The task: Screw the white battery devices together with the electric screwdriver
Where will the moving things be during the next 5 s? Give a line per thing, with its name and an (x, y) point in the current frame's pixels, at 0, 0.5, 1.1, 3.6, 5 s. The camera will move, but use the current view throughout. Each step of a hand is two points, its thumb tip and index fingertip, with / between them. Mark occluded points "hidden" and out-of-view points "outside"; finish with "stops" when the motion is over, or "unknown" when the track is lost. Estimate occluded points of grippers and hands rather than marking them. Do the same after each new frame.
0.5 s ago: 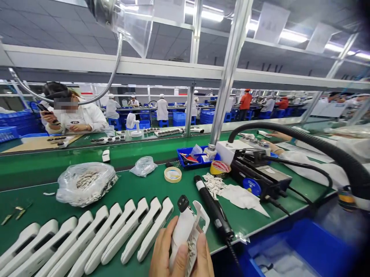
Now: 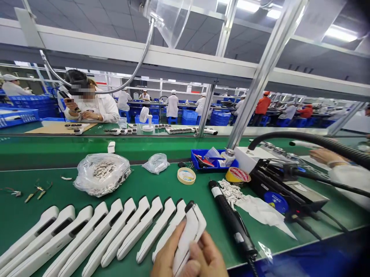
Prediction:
white thermometer body: (185, 239) (205, 252) (192, 249) (205, 225) (205, 225)
white thermometer: (140, 228) (140, 228) (140, 228) (145, 235) (168, 227)
white thermometer: (126, 231) (126, 231) (126, 231) (129, 225) (154, 230)
white thermometer: (111, 235) (111, 235) (111, 235) (111, 235) (124, 236)
right hand: (200, 231)/(192, 215) (201, 194)/(194, 212) (195, 199)/(187, 202) (146, 201)/(148, 196) (134, 203)/(131, 194)

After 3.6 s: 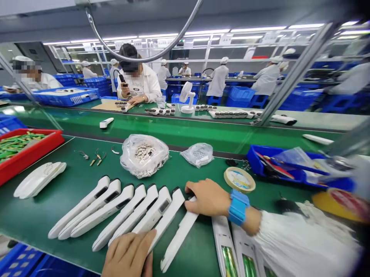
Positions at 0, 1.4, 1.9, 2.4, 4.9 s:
white thermometer: (180, 235) (207, 234) stops
white thermometer: (165, 219) (192, 233) stops
white thermometer: (150, 215) (162, 227) (178, 224) stops
white thermometer: (135, 217) hidden (163, 221) (164, 218) (164, 218)
white thermometer: (120, 218) (120, 218) (125, 218) (131, 218) (178, 188)
white thermometer: (104, 212) (104, 212) (104, 212) hidden (160, 190)
right hand: (186, 202)/(186, 195) (173, 202)/(169, 188) (162, 189)/(161, 180) (140, 189)/(139, 180) (338, 258)/(310, 233)

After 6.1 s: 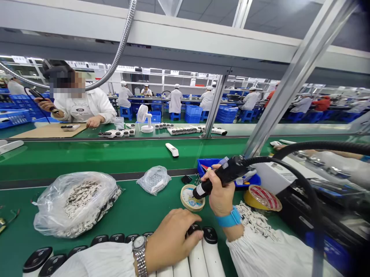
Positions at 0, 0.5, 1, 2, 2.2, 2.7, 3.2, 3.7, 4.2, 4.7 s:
black electric screwdriver: (221, 176) hidden hidden hidden hidden hidden hidden hidden hidden (215, 183)
left hand: (200, 232)/(202, 221) (197, 221)/(199, 222) (215, 258)/(213, 257) outside/(225, 256) outside/(226, 254) outside/(226, 250) outside/(223, 250) outside/(224, 250) outside/(220, 250) (208, 248)/(209, 243)
right hand: (210, 170)/(214, 168) (275, 210)/(263, 193) (360, 273)/(313, 233) outside/(244, 256) outside/(236, 272) outside/(231, 276) outside/(241, 275) outside/(230, 261) (286, 253)/(268, 224) (210, 174)/(214, 169)

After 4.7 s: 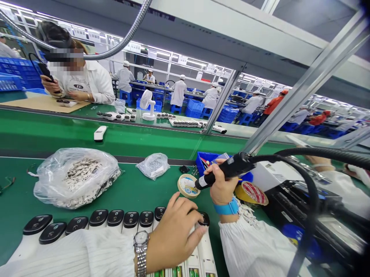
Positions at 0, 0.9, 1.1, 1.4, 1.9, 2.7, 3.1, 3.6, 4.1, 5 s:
black electric screwdriver: (225, 171) (326, 251) outside outside (314, 274) (309, 206) (225, 172) (309, 224) (357, 267) outside
left hand: (205, 228)/(205, 224) (206, 225)/(204, 224) (215, 256)/(215, 228) outside/(216, 236) outside/(215, 236) outside/(214, 234) outside/(215, 236) (201, 218)/(201, 210) (206, 228)/(202, 227) (211, 242)/(208, 238)
right hand: (215, 164)/(219, 161) (339, 247)/(302, 216) outside/(319, 238) (299, 270)/(284, 242) (267, 260)/(260, 248) (277, 194)/(273, 185) (213, 166)/(216, 163) (304, 215)/(286, 196) (344, 254)/(310, 219) (329, 261)/(303, 230)

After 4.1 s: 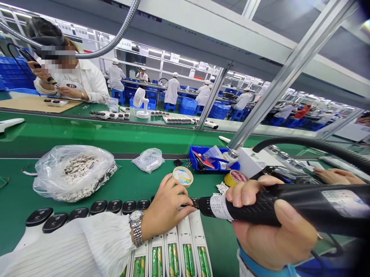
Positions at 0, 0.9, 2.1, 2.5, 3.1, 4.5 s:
black electric screwdriver: (289, 206) (300, 216) hidden hidden (303, 262) (238, 219)
left hand: (196, 207)/(193, 207) (201, 217)/(198, 215) (201, 252)/(197, 245) (203, 253)/(197, 248) (204, 246)/(198, 239) (187, 210)/(189, 197)
right hand: (281, 199)/(266, 182) (274, 206)/(262, 190) unknown

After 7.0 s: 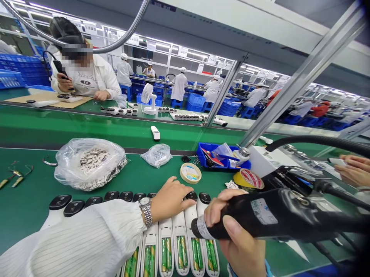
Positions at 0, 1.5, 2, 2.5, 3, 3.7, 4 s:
black electric screwdriver: (260, 215) (218, 154) (289, 185) (313, 207) (314, 219) (302, 220) (282, 221)
left hand: (196, 203)/(195, 192) (197, 201)/(195, 190) (195, 190)/(195, 190) (196, 198)/(195, 197) (194, 204)/(194, 202) (191, 209)/(191, 208) (192, 247)/(186, 186)
right hand: (226, 212)/(224, 198) (210, 148)/(214, 146) (273, 177)/(264, 168) (288, 193)/(273, 178) (301, 206)/(280, 188) (295, 211)/(269, 188) (243, 215)/(235, 193)

